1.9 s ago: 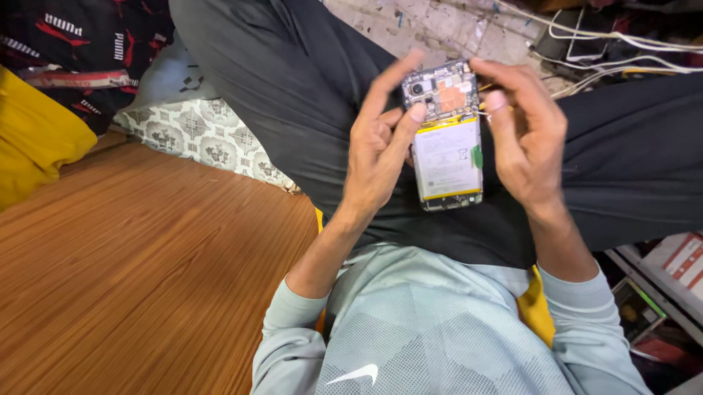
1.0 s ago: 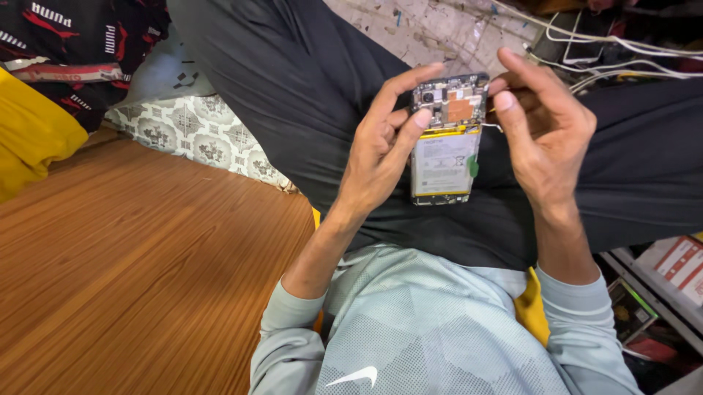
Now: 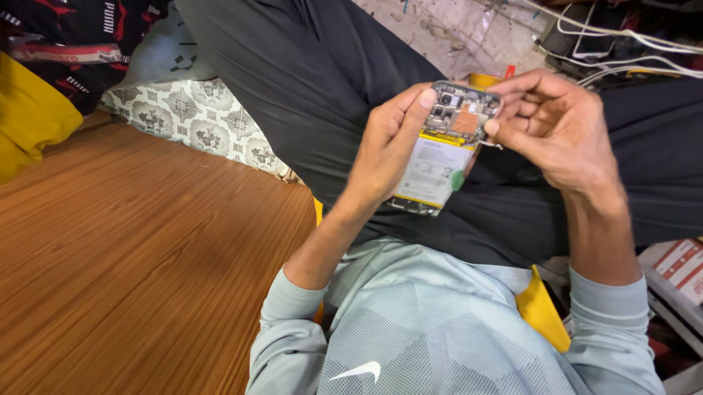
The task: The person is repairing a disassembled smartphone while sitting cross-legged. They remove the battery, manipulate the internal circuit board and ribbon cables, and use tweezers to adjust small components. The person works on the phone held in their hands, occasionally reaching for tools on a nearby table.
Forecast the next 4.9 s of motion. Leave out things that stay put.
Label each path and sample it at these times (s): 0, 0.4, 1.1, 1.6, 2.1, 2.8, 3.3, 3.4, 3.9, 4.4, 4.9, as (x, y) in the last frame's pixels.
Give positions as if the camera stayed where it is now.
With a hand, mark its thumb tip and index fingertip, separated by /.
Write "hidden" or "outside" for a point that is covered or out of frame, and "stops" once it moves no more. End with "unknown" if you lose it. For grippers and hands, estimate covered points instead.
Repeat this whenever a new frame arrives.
opened smartphone with cracked screen: (443, 149) (454, 142) (458, 135) (446, 148) (425, 152) (425, 151) (423, 151) (423, 150) (426, 153) (445, 148) (464, 135)
silver phone battery with yellow edges: (433, 171) (446, 163) (452, 159) (429, 170) (406, 168) (404, 167) (402, 167) (403, 167) (404, 168) (425, 168) (455, 162)
left hand: (431, 92)/(461, 92) (437, 90)/(461, 96) (461, 119)/(465, 103) (454, 142)/(457, 86) (443, 146)/(455, 91) (441, 145)/(456, 92) (441, 146)/(456, 89) (441, 146)/(454, 88) (437, 153)/(461, 96) (449, 140)/(461, 99) (443, 105)/(455, 90)
right hand: (488, 128)/(494, 99) (496, 119)/(497, 92) (516, 94)/(516, 52) (507, 137)/(518, 110) (497, 156)/(465, 137) (487, 144)/(476, 135) (486, 145)/(469, 132) (487, 144)/(470, 131) (479, 154)/(480, 132) (503, 144)/(507, 107) (537, 93)/(546, 60)

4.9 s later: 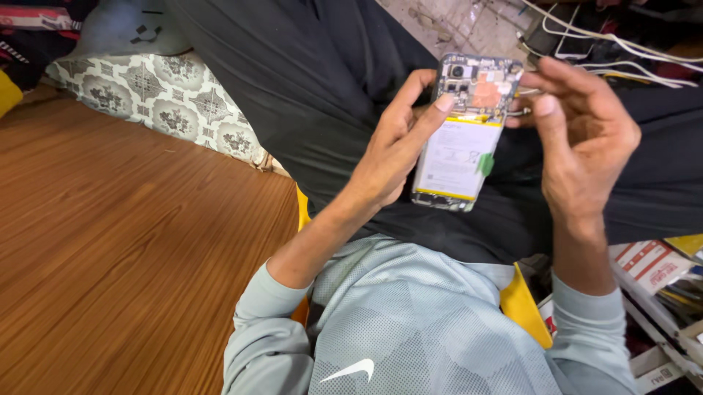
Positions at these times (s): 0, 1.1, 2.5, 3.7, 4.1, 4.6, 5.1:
opened smartphone with cracked screen: (464, 133) (436, 100) (450, 109) (455, 105) (458, 101) (463, 111) (464, 107)
silver phone battery with yellow edges: (457, 159) (493, 137) (483, 240) stops
left hand: (447, 101)/(457, 86) (415, 58)/(470, 46) (452, 70)/(478, 62) (456, 77)/(457, 48) (454, 76)/(447, 18) (463, 83)/(467, 46) (462, 98)/(463, 41)
right hand: (539, 96)/(549, 63) (539, 138)/(560, 152) (465, 95)/(470, 90) (489, 76)/(523, 24) (497, 67)/(507, 33) (521, 45)/(526, 45) (506, 53)/(524, 46)

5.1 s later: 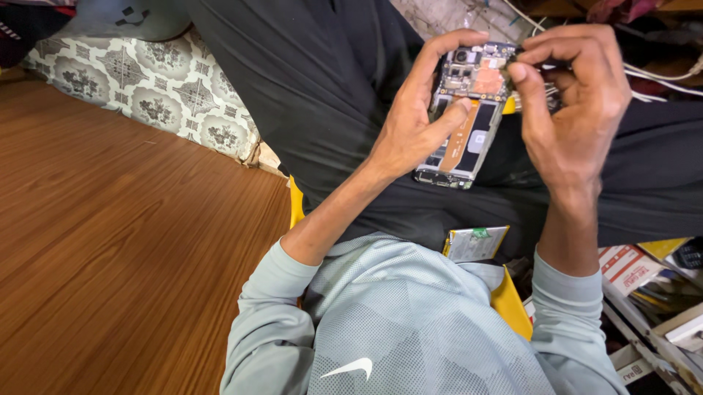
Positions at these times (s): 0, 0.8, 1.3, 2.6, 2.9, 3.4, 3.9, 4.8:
opened smartphone with cracked screen: (467, 114) (465, 132) (471, 124) (462, 147) (463, 159) (428, 148) (459, 121) (461, 131)
left hand: (465, 105)/(470, 47) (461, 85)/(474, 62) (448, 71)/(477, 80) (475, 105)/(491, 77) (467, 108)/(501, 74) (438, 84)/(511, 88) (448, 80)/(442, 48) (469, 100)/(472, 80)
right hand: (512, 62)/(531, 56) (546, 76)/(530, 52) (521, 90)/(551, 46) (544, 95)/(526, 83) (508, 115)/(523, 74) (561, 93)/(550, 69) (511, 131)/(512, 99) (487, 109)/(499, 82)

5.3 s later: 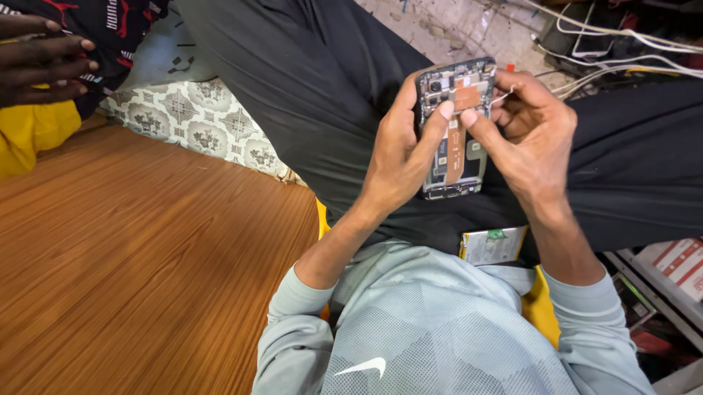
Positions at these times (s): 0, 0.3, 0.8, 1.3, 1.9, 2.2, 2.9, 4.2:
left hand: (450, 107)/(450, 76) (458, 118)/(448, 85) (448, 106)/(441, 72) (442, 101)/(430, 65) (438, 94)/(429, 60) (436, 93)/(429, 65) (435, 94)/(430, 69) (444, 103)/(444, 75)
right hand: (468, 111)/(483, 74) (471, 108)/(488, 77) (473, 108)/(480, 71) (466, 110)/(478, 70) (457, 115)/(467, 102) (461, 117)/(459, 112) (455, 109)/(468, 75) (458, 115)/(473, 79)

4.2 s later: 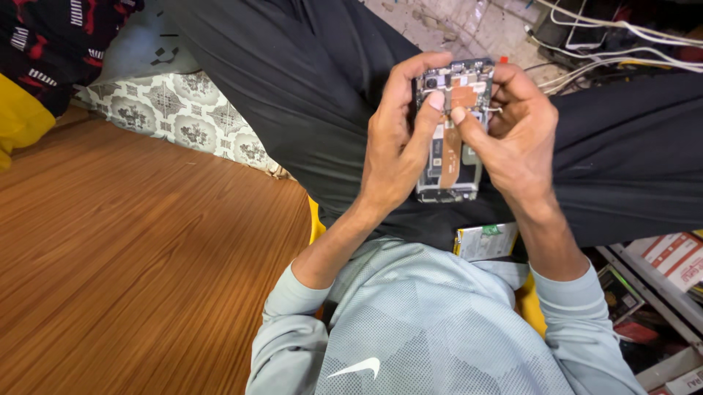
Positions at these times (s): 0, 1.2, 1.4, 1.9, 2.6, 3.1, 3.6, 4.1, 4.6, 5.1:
left hand: (440, 97)/(440, 68) (445, 104)/(429, 62) (444, 102)/(426, 55) (446, 107)/(428, 58) (440, 109)/(434, 67) (445, 98)/(435, 70) (450, 107)/(427, 64) (454, 109)/(431, 66) (453, 106)/(432, 65) (448, 104)/(434, 64)
right hand: (454, 110)/(470, 72) (458, 104)/(482, 52) (480, 93)/(502, 45) (479, 96)/(496, 66) (463, 104)/(506, 60) (459, 107)/(512, 50) (476, 111)/(513, 53) (472, 104)/(505, 57) (463, 102)/(502, 52) (459, 104)/(508, 55)

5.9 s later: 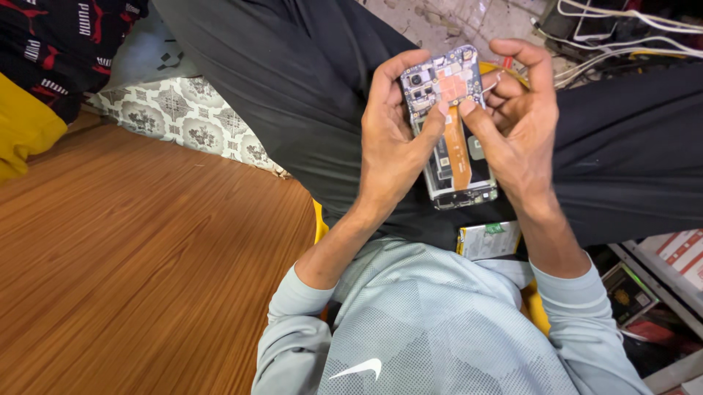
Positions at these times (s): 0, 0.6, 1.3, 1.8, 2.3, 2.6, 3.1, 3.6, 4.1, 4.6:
opened smartphone with cracked screen: (450, 128) (452, 126) (463, 132) (479, 143) (472, 156) (478, 146) (447, 77) (435, 75) (456, 87) (460, 92)
silver phone battery with yellow edges: (489, 240) (489, 240) (489, 240) (489, 240) (489, 240) (489, 240) (489, 240) (501, 230) (496, 251) (528, 231)
left hand: (445, 104)/(423, 61) (421, 85)/(446, 64) (436, 84)/(455, 72) (484, 96)/(489, 72) (482, 98)/(496, 74) (466, 100)/(475, 72) (396, 56)/(427, 29) (376, 56)/(448, 22) (410, 77)/(476, 38) (444, 95)/(475, 38)
right hand: (463, 103)/(500, 53) (493, 112)/(545, 40) (518, 97)/(515, 64) (527, 83)/(520, 59) (542, 88)/(515, 70) (556, 75)/(526, 57) (507, 219)/(504, 201) (510, 237)/(525, 216) (505, 251)/(495, 230) (556, 214)/(540, 190)

